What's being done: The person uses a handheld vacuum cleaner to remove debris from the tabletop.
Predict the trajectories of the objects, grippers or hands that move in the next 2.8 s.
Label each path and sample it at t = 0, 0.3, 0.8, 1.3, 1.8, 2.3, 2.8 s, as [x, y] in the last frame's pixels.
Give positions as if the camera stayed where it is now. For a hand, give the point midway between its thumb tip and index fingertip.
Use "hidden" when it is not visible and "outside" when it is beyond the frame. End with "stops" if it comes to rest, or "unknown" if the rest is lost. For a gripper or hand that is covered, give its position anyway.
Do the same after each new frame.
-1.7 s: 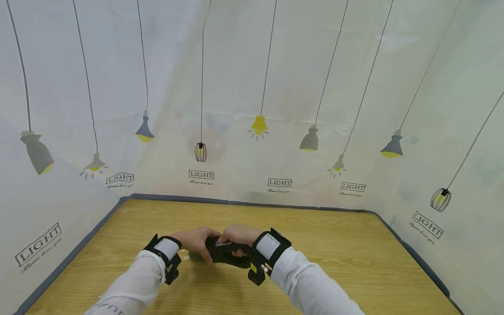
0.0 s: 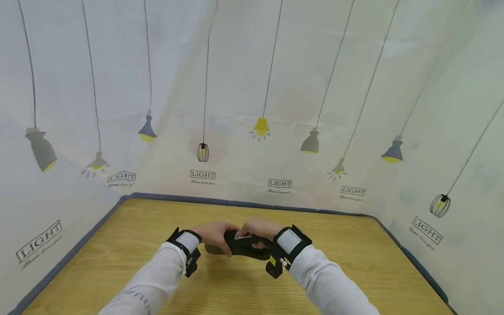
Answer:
black handheld vacuum cleaner: [240, 243] [243, 243] [252, 230] [259, 235] [260, 240] [297, 234] [354, 231]
left hand: [239, 241] [243, 242] [247, 223] [254, 229] [256, 235] [267, 226] [243, 230]
right hand: [242, 233] [246, 233] [258, 224] [268, 228] [265, 230] [303, 227] [357, 237]

